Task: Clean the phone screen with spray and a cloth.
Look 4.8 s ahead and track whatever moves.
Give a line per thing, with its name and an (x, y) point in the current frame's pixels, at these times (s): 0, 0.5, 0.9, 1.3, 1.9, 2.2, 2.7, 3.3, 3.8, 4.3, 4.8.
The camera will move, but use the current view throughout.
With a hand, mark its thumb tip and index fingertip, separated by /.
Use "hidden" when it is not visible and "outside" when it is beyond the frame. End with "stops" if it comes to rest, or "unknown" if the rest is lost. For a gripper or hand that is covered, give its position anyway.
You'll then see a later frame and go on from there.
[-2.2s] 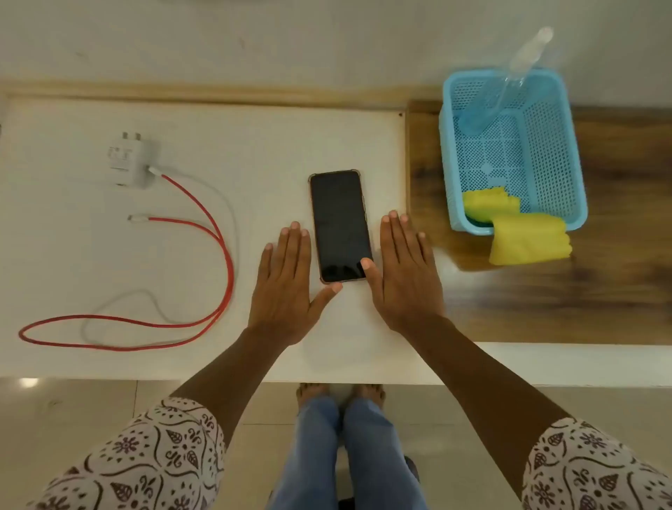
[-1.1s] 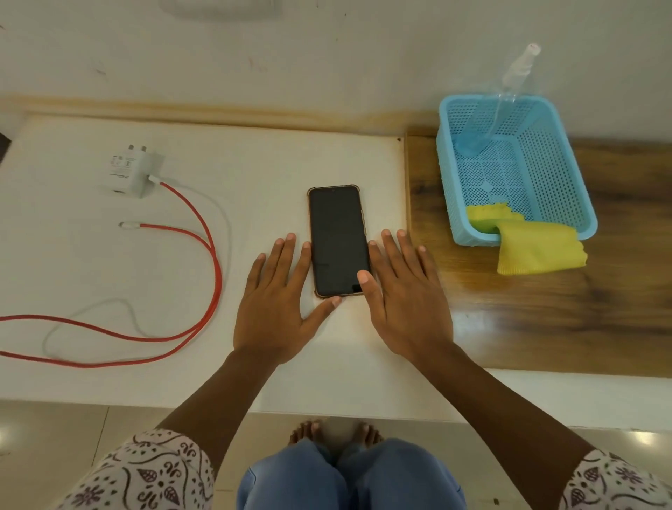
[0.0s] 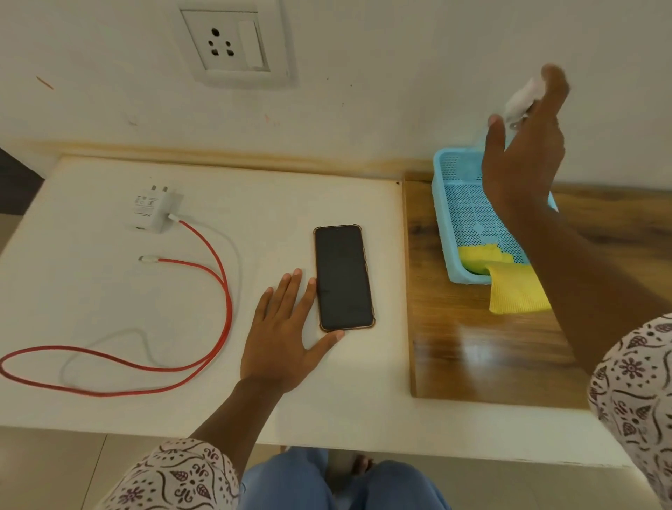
clear spray bottle: (510, 121) (397, 250) hidden hidden hidden hidden hidden hidden hidden hidden hidden
right hand: (503, 110)/(547, 71) (349, 238)/(338, 201) (366, 233)/(336, 204) (354, 232)/(321, 204) (363, 321)/(327, 300) (380, 293)/(350, 269) (384, 228)/(355, 198) (336, 300)/(305, 266) (374, 328)/(344, 296) (354, 337)/(319, 306) (380, 319)/(353, 282)

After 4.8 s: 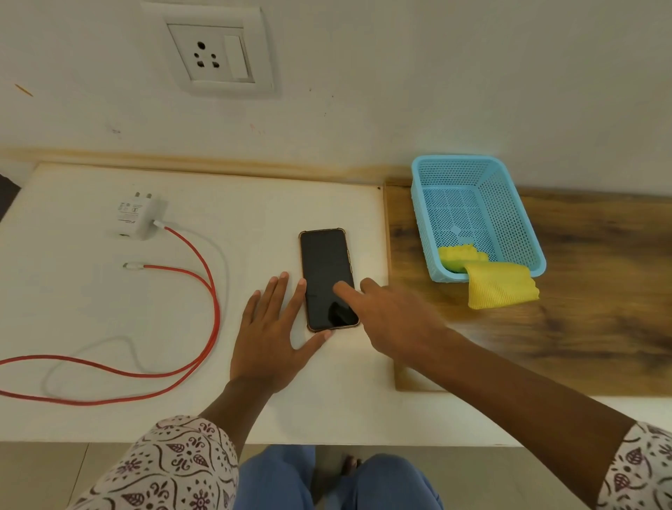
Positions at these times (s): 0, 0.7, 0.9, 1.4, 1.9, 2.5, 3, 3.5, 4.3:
clear spray bottle: hidden hidden hidden (465, 119) (451, 161) stops
yellow cloth: (494, 278) (494, 278) (494, 278) (494, 278) (494, 278) (498, 281) (502, 264) (482, 247) (353, 217)
right hand: (365, 318)/(339, 283) (348, 243)/(316, 209) (347, 224)/(329, 186) (453, 114)/(487, 75) (434, 147)/(474, 129) (441, 252)/(461, 245) (464, 227)/(472, 233) (459, 204)/(430, 202) (336, 242)/(327, 224)

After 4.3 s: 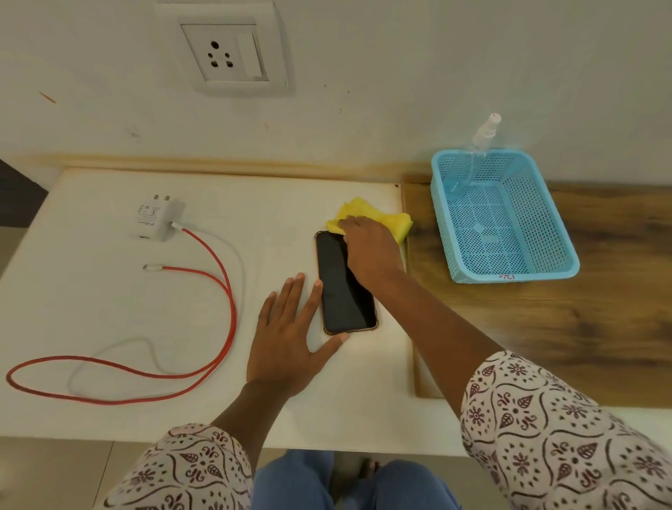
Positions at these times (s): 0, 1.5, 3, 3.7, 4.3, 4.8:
yellow cloth: (370, 218) (362, 258) (350, 329) (400, 251) (366, 240) (379, 255)
right hand: (352, 243)/(342, 223) (342, 291)/(318, 267) (312, 365)/(317, 321) (421, 269)/(400, 242) (326, 241)/(329, 231) (349, 284)/(344, 249)

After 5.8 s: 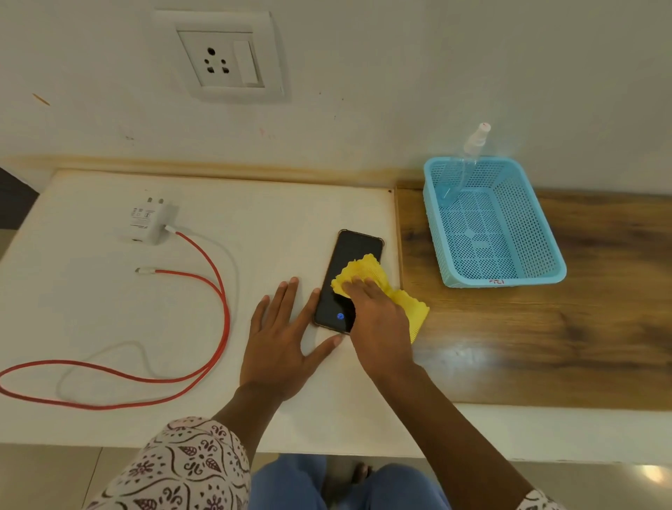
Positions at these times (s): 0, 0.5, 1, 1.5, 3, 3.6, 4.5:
yellow cloth: (378, 288) (358, 265) (352, 240) (366, 270) (379, 209) (320, 246) (360, 276)
black smartphone: (348, 280) (332, 276) (315, 277) (325, 275) (325, 275) (325, 275) (318, 266)
right hand: (353, 311)/(346, 276) (361, 289)/(341, 274) (315, 250)/(308, 233) (333, 292)/(330, 256) (387, 232)/(366, 212) (296, 270)/(286, 260) (341, 311)/(326, 274)

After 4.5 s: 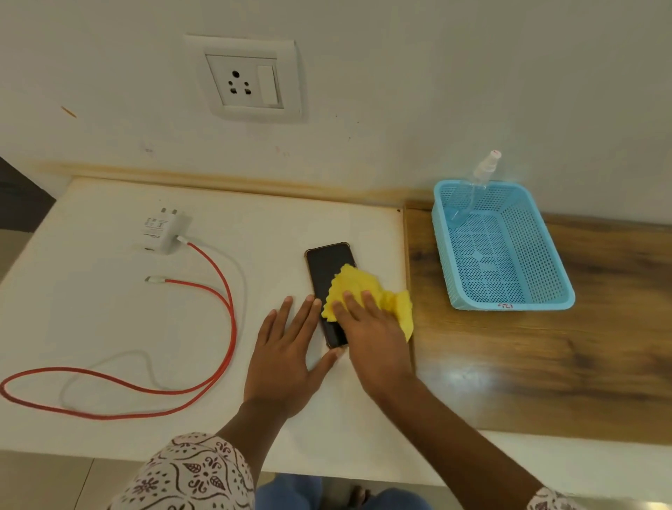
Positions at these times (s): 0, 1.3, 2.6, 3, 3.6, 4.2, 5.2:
yellow cloth: (368, 294) (354, 249) (379, 334) (340, 355) (335, 259) (368, 316) (486, 297)
black smartphone: (334, 287) (353, 293) stops
right hand: (348, 329)/(334, 291) (326, 269)/(321, 251) (354, 382)/(343, 350) (356, 361)/(329, 338) (300, 276)/(298, 271) (329, 392)/(321, 351) (488, 271)/(480, 276)

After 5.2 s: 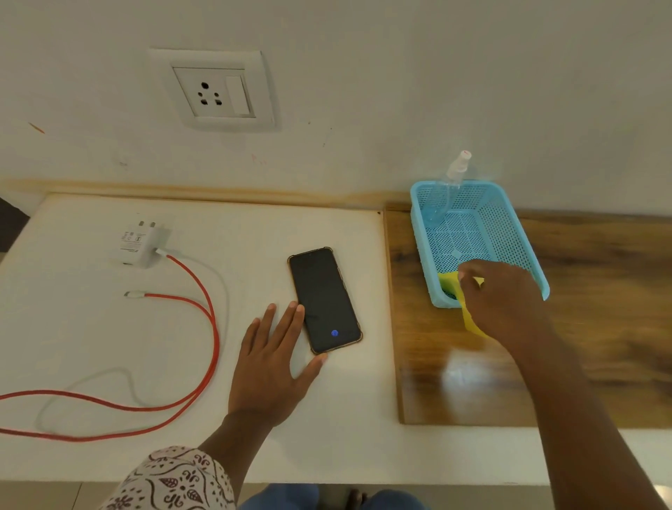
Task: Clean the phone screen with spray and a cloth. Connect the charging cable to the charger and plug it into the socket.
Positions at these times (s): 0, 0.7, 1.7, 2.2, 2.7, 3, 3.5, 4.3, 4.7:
white charger adapter: (139, 244) (139, 244) (139, 244) (139, 244) (139, 244) (139, 244) (137, 228) (328, 232) (331, 241)
left hand: (321, 352)/(298, 307) (321, 353)/(297, 307) (321, 353)/(297, 308) (323, 353)/(299, 309) (265, 299)/(239, 272) (175, 240)/(95, 243) (162, 219)/(128, 227) (165, 280)/(148, 280) (153, 297)/(137, 279)
right hand: (466, 269)/(458, 274) (447, 263)/(448, 288) (445, 318)/(452, 316) (458, 357)/(454, 343) (369, 334)/(359, 320) (320, 304)/(305, 292) (296, 260)/(286, 242) (320, 202)/(319, 206) (324, 211)/(324, 213)

